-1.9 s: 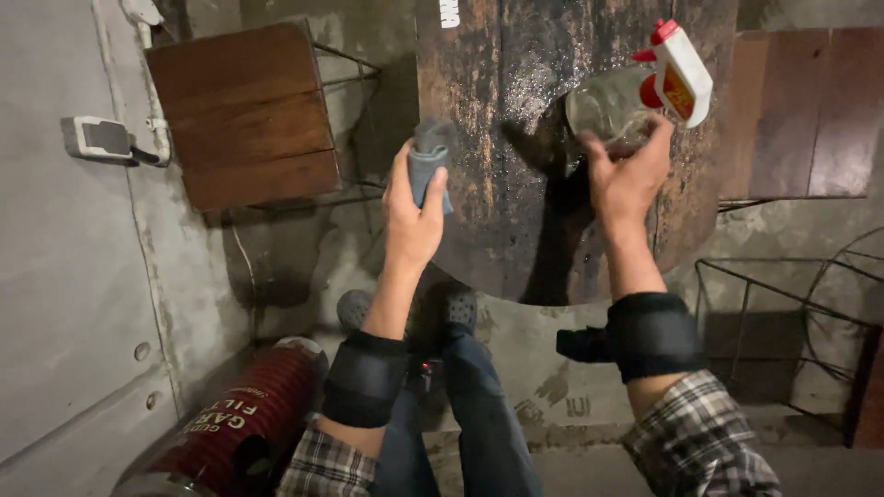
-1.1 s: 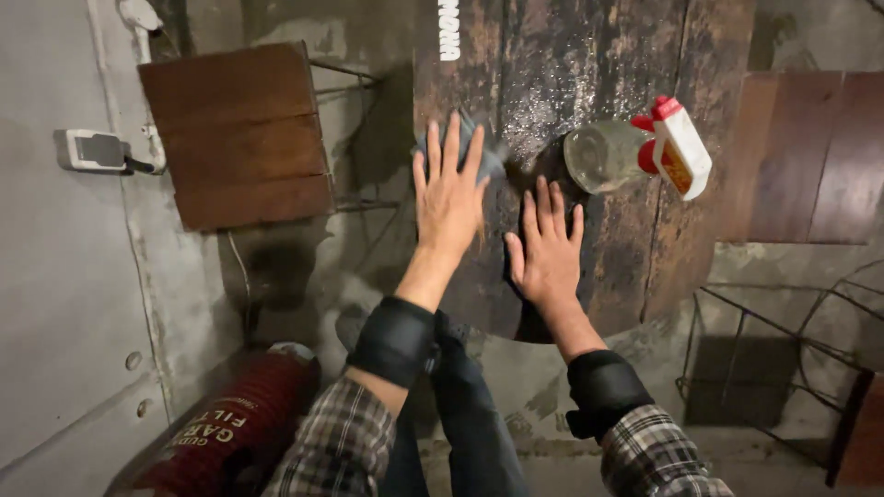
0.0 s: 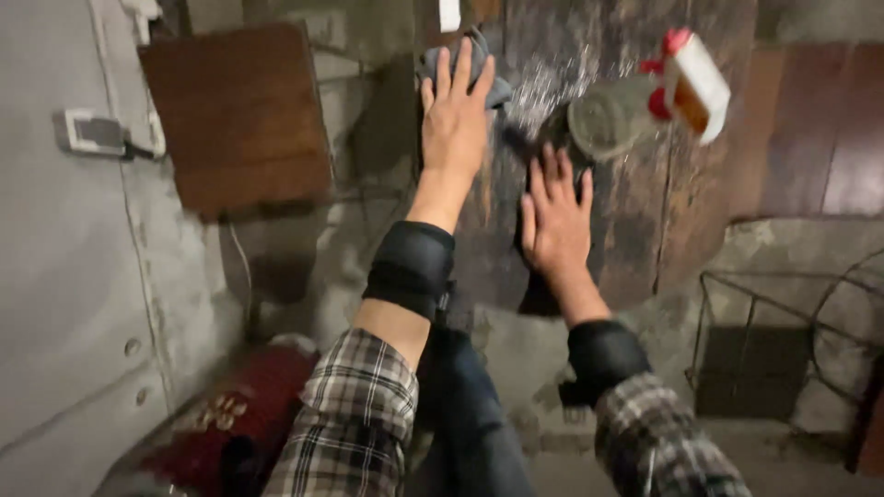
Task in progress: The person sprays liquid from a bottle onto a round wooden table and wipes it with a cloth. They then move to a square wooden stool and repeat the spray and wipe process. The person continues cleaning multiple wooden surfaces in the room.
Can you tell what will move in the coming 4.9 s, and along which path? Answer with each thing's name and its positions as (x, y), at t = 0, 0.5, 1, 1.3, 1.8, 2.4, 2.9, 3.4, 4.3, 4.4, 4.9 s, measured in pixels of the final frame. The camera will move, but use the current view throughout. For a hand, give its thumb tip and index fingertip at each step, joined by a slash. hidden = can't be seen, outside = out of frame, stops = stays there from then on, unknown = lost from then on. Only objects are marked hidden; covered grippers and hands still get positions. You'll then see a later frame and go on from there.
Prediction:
grey-blue cloth: (466, 72) (465, 274) (480, 198) (487, 42) outside (460, 160) (470, 271) (477, 283) stops
clear spray bottle with white and red trigger: (638, 109) (638, 109) (638, 109) (638, 109) (638, 109) (638, 109) (638, 109) (638, 109) (482, 43) (482, 47) (465, 58)
left hand: (487, 111)/(489, 54) (473, 304)/(488, 265) (494, 233)/(502, 188) (504, 84)/(509, 21) outside (474, 196)/(479, 147) (481, 301)/(492, 259) (491, 316)/(501, 274) (495, 318)/(501, 275) (494, 319)/(501, 275) (499, 312)/(507, 275)
right hand: (523, 200)/(535, 161) (533, 194)/(540, 157) (538, 203)/(539, 162) (534, 202)/(541, 161) (532, 200)/(541, 161) (539, 200)/(546, 162) (536, 194)/(540, 164) (611, 168)/(627, 176) (482, 92)/(502, 57) (483, 97)/(499, 51) (629, 171)/(666, 123)

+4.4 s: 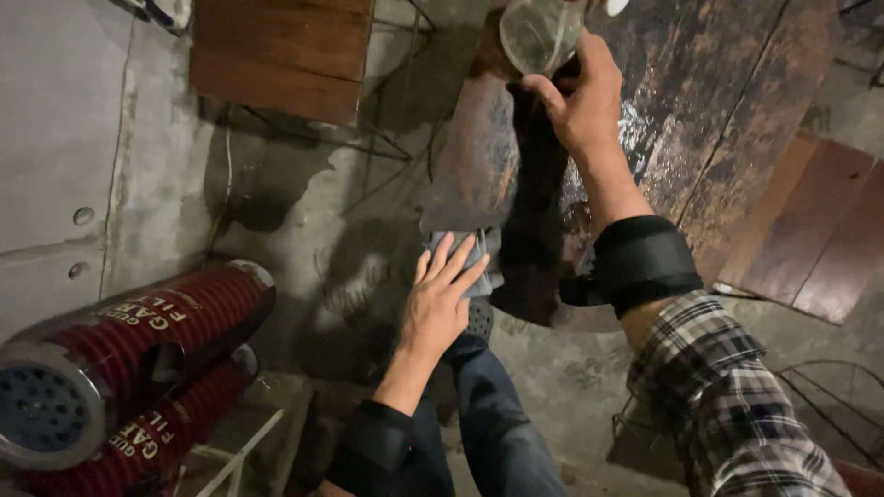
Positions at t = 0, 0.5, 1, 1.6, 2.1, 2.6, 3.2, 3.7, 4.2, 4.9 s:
grey-blue cloth: (463, 261) (466, 259) (560, 190) outside outside (622, 117) (526, 307) (542, 224) (636, 61) outside
clear spray bottle with white and red trigger: (547, 25) (526, 25) stops
left hand: (464, 298)/(486, 257) (471, 293)/(491, 259) (550, 219)/(584, 178) outside outside (610, 151)/(652, 118) (518, 336)/(553, 310) (532, 250)/(560, 213) (624, 95)/(663, 42) outside
right hand: (530, 75)/(561, 35) (637, 200)/(687, 166) (642, 193)/(684, 156) (637, 195)/(678, 158) (638, 196)/(676, 161) (654, 196)/(681, 159) (653, 197)/(678, 164) (654, 194)/(684, 161) (653, 193)/(686, 157) (645, 193)/(678, 159)

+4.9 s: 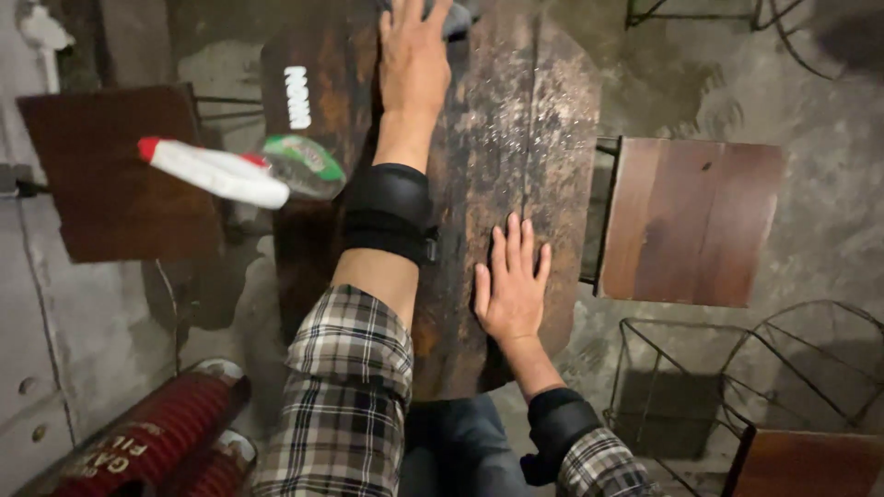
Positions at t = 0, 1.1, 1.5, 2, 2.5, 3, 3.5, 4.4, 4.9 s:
grey-blue cloth: (439, 14) (370, 355) (419, 373) (468, 289) (486, 88) (496, 129) (506, 169) (497, 272) (499, 234)
left hand: (431, 36)/outside (382, 383)/(385, 352) (425, 390)/(434, 361) (472, 314)/(490, 280) (484, 117)/(503, 67) (494, 16)/(493, 5) (508, 200)/(527, 159) (491, 295)/(509, 258) unknown
right hand: (479, 266)/(500, 227) (494, 298)/(522, 267) (515, 311)/(530, 280) (548, 246)/(564, 218) (544, 246)/(569, 210) (546, 245)/(568, 209) (553, 244)/(567, 212) (548, 253)/(597, 222) (552, 246)/(599, 214)

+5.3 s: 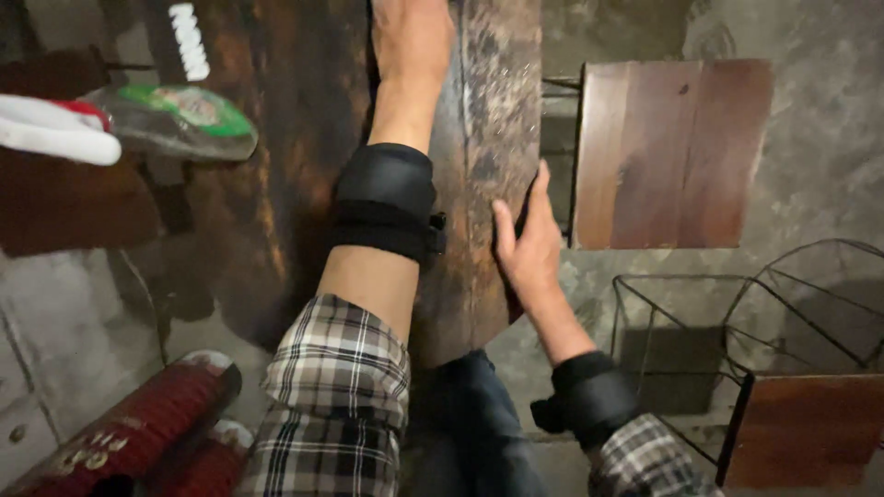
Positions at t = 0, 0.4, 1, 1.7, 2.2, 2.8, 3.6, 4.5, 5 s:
grey-blue cloth: (437, 157) (437, 122) (439, 332) (479, 249) (498, 79) (508, 27) (501, 267) (496, 267) (512, 74)
right hand: (497, 205)/(547, 161) (505, 197)/(552, 155) (525, 288)/(534, 265) (526, 270)/(531, 237) (526, 280)/(517, 251) (523, 279)/(519, 257) (551, 293)/(534, 274) (549, 254)/(531, 235) (523, 246)/(521, 238)

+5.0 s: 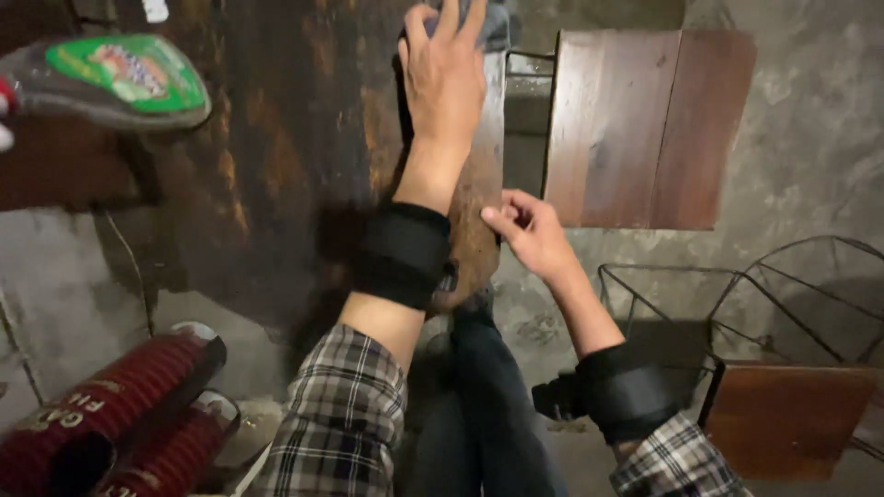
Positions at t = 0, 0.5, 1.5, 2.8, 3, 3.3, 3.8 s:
grey-blue cloth: (470, 25) (400, 118) (284, 272) (242, 299) (294, 310) (331, 354) outside
clear spray bottle with white and red trigger: (97, 86) (97, 86) (97, 86) (330, 223) (435, 218) (542, 207) (727, 304)
left hand: (475, 48)/outside outside (300, 298)/(288, 261) (262, 312)/(232, 291) (308, 314)/(276, 299) (339, 358)/(298, 345) outside
right hand: (487, 212)/(487, 205) (485, 220)/(489, 218) (284, 132)/(298, 123) (234, 194)/(234, 159) (354, 212)/(352, 179) (478, 238)/(493, 210) (689, 408)/(717, 357)

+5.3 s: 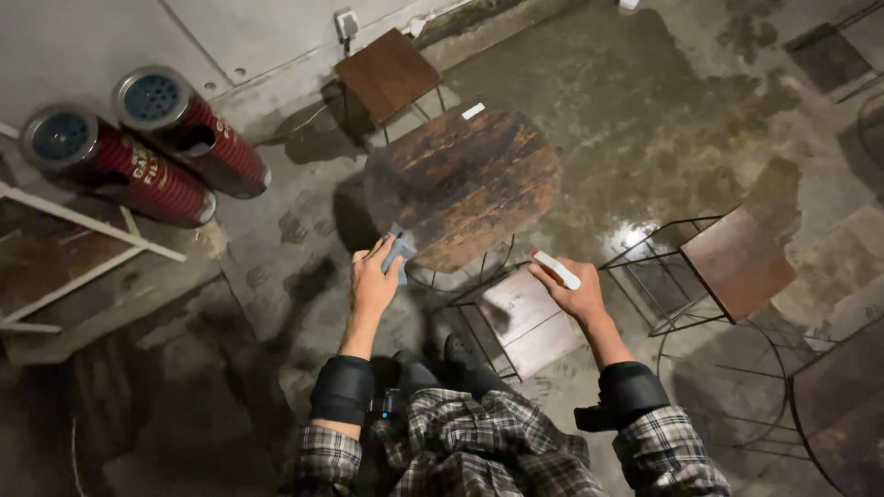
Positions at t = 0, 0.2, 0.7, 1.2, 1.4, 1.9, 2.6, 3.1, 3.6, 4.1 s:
grey-blue cloth: (398, 254) (389, 262) (374, 269) (381, 268) (392, 266) (441, 265) (460, 265) (451, 258) (424, 238) (417, 237)
clear spray bottle with white and red trigger: (555, 279) (535, 274) (508, 280) (520, 274) (531, 267) (559, 235) (533, 186) (520, 175) stops
left hand: (399, 260)/(391, 237) (389, 265)/(381, 242) (374, 272)/(367, 250) (383, 273)/(376, 249) (394, 269)/(387, 247) (443, 271)/(432, 254) (469, 268)/(452, 258) (457, 259)/(442, 248) (438, 247)/(426, 233) (435, 244)/(420, 228)
right hand: (533, 268)/(543, 267) (512, 264)/(521, 265) (481, 270)/(496, 270) (496, 266)/(509, 265) (506, 260)/(521, 250) (546, 228)/(559, 211) (523, 183)/(535, 174) (512, 174)/(524, 165) (526, 217)/(530, 221) (456, 218)/(455, 195)

